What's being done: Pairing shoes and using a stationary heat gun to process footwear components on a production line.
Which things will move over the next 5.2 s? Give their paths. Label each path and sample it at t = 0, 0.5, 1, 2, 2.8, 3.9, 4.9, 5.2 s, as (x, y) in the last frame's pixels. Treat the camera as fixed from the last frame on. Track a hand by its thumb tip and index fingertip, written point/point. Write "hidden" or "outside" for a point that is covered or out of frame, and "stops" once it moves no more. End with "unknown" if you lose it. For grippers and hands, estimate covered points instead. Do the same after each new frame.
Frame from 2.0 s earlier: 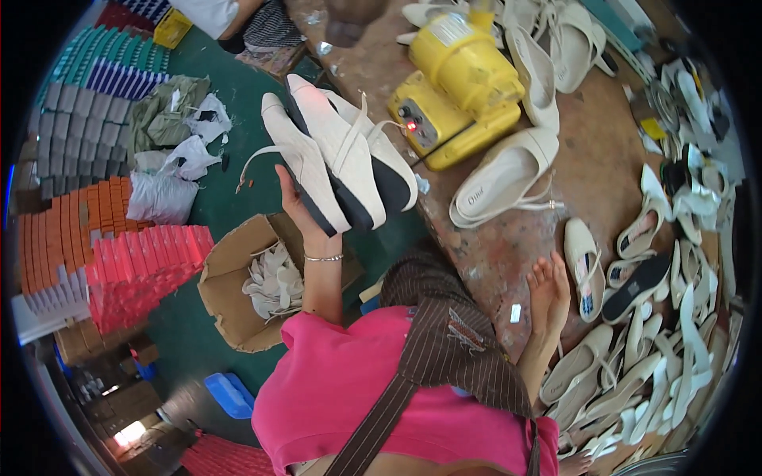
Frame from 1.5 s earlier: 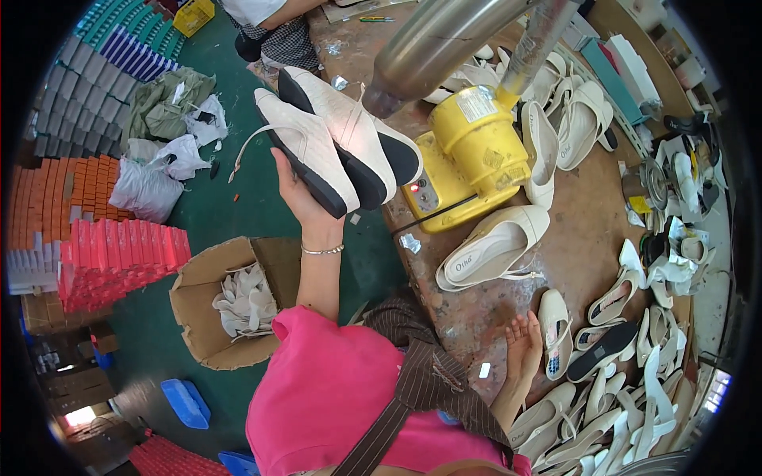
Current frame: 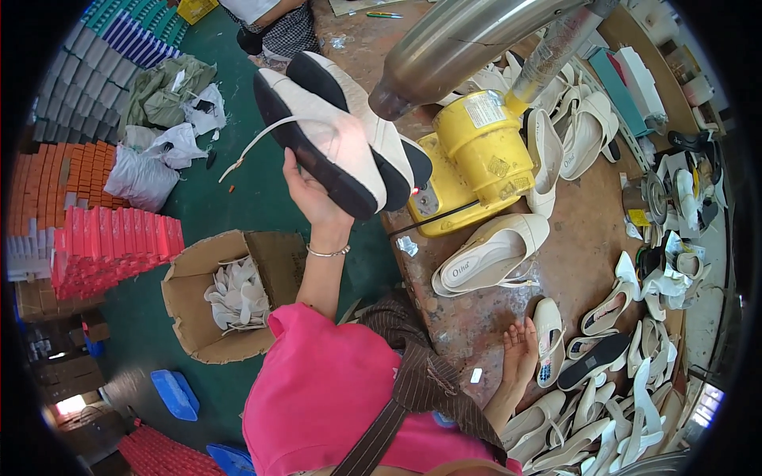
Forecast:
bunch of cream shoes with black soles: (342, 136) (342, 145) (366, 252) (564, 108) (564, 108) (564, 108) hidden hidden
bunch of cream shoes with black soles: hidden hidden hidden (534, 433) (525, 304) (553, 292) (511, 307) (500, 289)
left hand: (285, 153)/(314, 126) (286, 162)/(311, 135) (323, 273)/(349, 239) (525, 329)/(540, 316) (530, 355)/(534, 318) (535, 343)/(534, 336) (497, 327)/(518, 312) (496, 321)/(517, 310)
right hand: (530, 331)/(528, 317) (531, 331)/(528, 318) (525, 332)/(522, 320) (556, 458)/(564, 470) (562, 438)/(569, 430) (530, 360)/(533, 364) (578, 429)/(589, 422) (581, 431)/(588, 423)

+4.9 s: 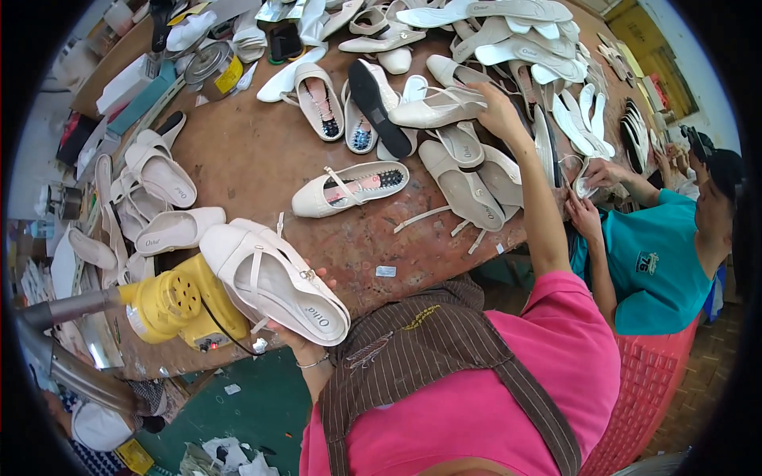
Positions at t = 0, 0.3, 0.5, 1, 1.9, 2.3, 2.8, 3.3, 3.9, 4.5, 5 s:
bunch of cream shoes with black soles: (274, 280) (270, 280) (274, 273) (270, 247) (280, 216) (274, 222) (265, 223) (258, 250) (269, 272) (268, 239) (265, 254)
left hand: (264, 328)/(287, 260) (257, 330)/(286, 261) (266, 315)/(280, 260) (293, 291)/(268, 285) (285, 274)/(250, 278) (281, 280)/(241, 289) (255, 332)/(239, 299) (268, 326)/(239, 293) (241, 348)/(246, 290) (249, 321)/(249, 289) (242, 342)/(239, 307)
right hand: (482, 105)/(472, 90) (476, 108)/(465, 99) (420, 131)/(409, 83) (306, 315)/(285, 298) (315, 267)/(301, 242) (321, 273)/(304, 229) (307, 262)/(291, 228) (305, 304)/(288, 264) (316, 303)/(297, 283) (323, 293)/(299, 247) (328, 310)/(306, 268)

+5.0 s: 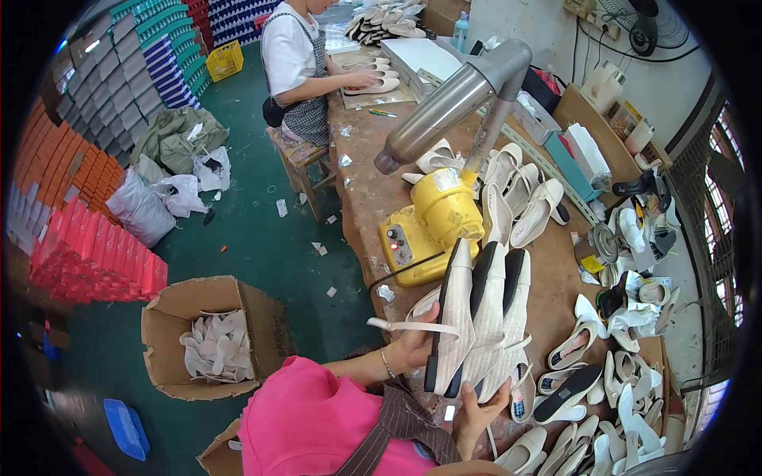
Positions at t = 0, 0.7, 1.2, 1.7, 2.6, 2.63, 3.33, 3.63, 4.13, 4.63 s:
bunch of cream shoes with black soles: (481, 319) (375, 284) (315, 227) (361, 183) (341, 201) (340, 202) (338, 203) (339, 198) (323, 219) (353, 182)
left hand: (431, 300)/(460, 302) (333, 282)/(353, 275) (293, 227)/(281, 216) (319, 179)/(326, 172) (278, 214)/(293, 197) (276, 216)/(292, 199) (277, 218)/(291, 201) (279, 217)/(292, 198) (267, 241)/(280, 218) (314, 180)/(320, 169)
right hand: (467, 387)/(495, 369) (397, 333)/(415, 298) (458, 357)/(456, 351) (480, 367)/(475, 364) stops

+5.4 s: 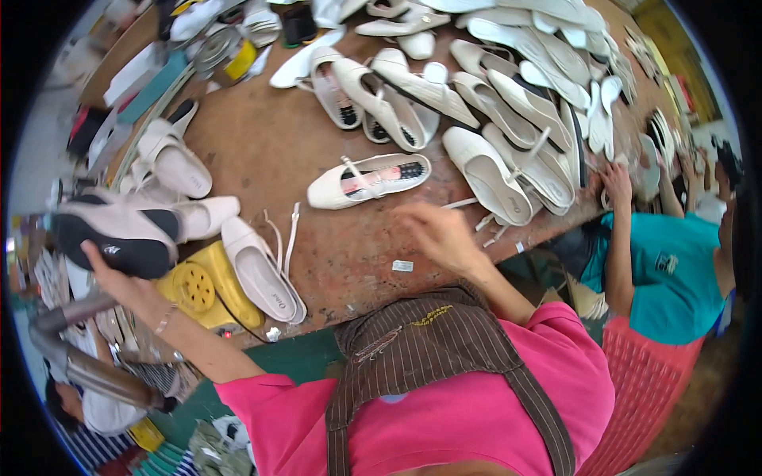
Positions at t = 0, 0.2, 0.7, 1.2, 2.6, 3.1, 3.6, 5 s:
bunch of cream shoes with black soles: (119, 233) (134, 215) (196, 153) (196, 153) hidden hidden hidden hidden
bunch of cream shoes with black soles: (488, 176) (486, 170) (396, 197) (350, 253) (306, 234) (307, 247) (282, 304) (210, 396)
left hand: (89, 246)/(97, 236) (105, 228)/(109, 231) (405, 244)/(388, 207) (352, 303)/(352, 248) (294, 287)/(309, 247) (290, 309)/(294, 263) (284, 353)/(274, 304) (223, 421)/(211, 402)
right hand: (412, 223)/(403, 212) (509, 181)/(511, 169) (464, 214)/(461, 200) (546, 143)/(552, 117) (374, 266)/(369, 238) (375, 288)/(362, 257) (347, 342)/(327, 310) (348, 253)/(339, 245)

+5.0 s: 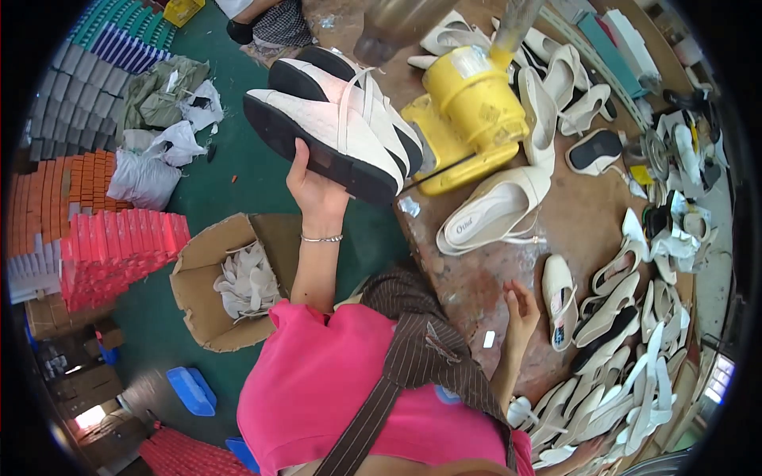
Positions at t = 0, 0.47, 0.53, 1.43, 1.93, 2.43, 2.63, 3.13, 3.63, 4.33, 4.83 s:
bunch of cream shoes with black soles: (336, 124) (330, 96) (327, 98) (308, 108) (284, 112) (308, 89) (316, 85) (295, 150) (499, 110) (529, 54) (529, 54)
left hand: (295, 143)/(314, 118) (285, 101)/(313, 76) (279, 108)/(308, 78) (241, 150)/(259, 109) (222, 160)/(233, 123) (271, 110)/(288, 82) (285, 99)/(302, 72) (260, 186)/(270, 149) (531, 105)/(530, 98) (541, 210)/(545, 191) (527, 242)/(532, 228)
right hand: (510, 294)/(513, 282) (523, 284)/(524, 275) (524, 283)/(524, 274) (521, 285)/(523, 275) (520, 284)/(523, 274) (517, 287)/(521, 276) (516, 291)/(520, 281) (512, 294)/(516, 283) (518, 324)/(524, 318) (561, 426)/(578, 430) (565, 389)/(577, 398)

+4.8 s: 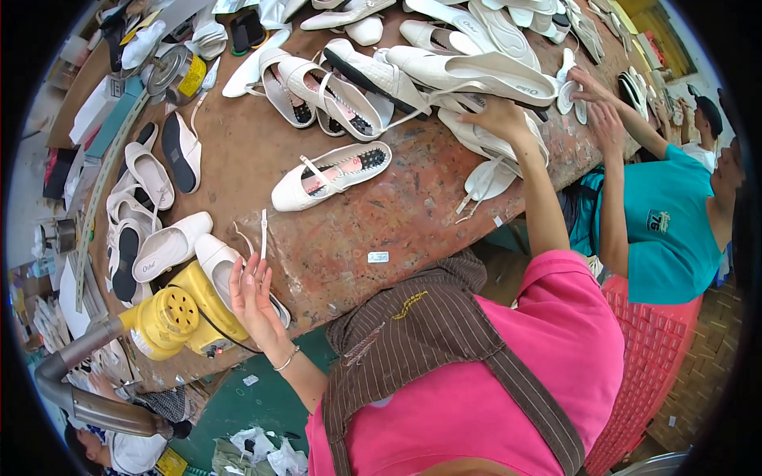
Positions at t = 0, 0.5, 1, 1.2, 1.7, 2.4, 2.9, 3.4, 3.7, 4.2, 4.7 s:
bunch of cream shoes with black soles: (476, 81) (407, 94) (279, 252) (263, 263) (274, 260) (256, 267) (238, 413) (211, 420) (196, 413) (205, 422) (219, 430)
left hand: (247, 276)/(241, 259) (280, 262)/(276, 238) (248, 297)/(257, 246) (240, 306)/(243, 265) (235, 309)/(245, 259) (225, 331)/(223, 289) (228, 433)/(197, 421) (218, 452)/(204, 431) (200, 445)/(188, 427) (220, 459)/(204, 445) (245, 468)/(226, 458)
right hand: (460, 119)/(478, 90) (445, 137)/(456, 100) (383, 230)/(367, 205) (436, 129)/(447, 104) (475, 111)/(441, 107) (331, 268)/(309, 252) (313, 267)/(299, 265) (330, 239)/(321, 233) (332, 219)/(326, 214) stops

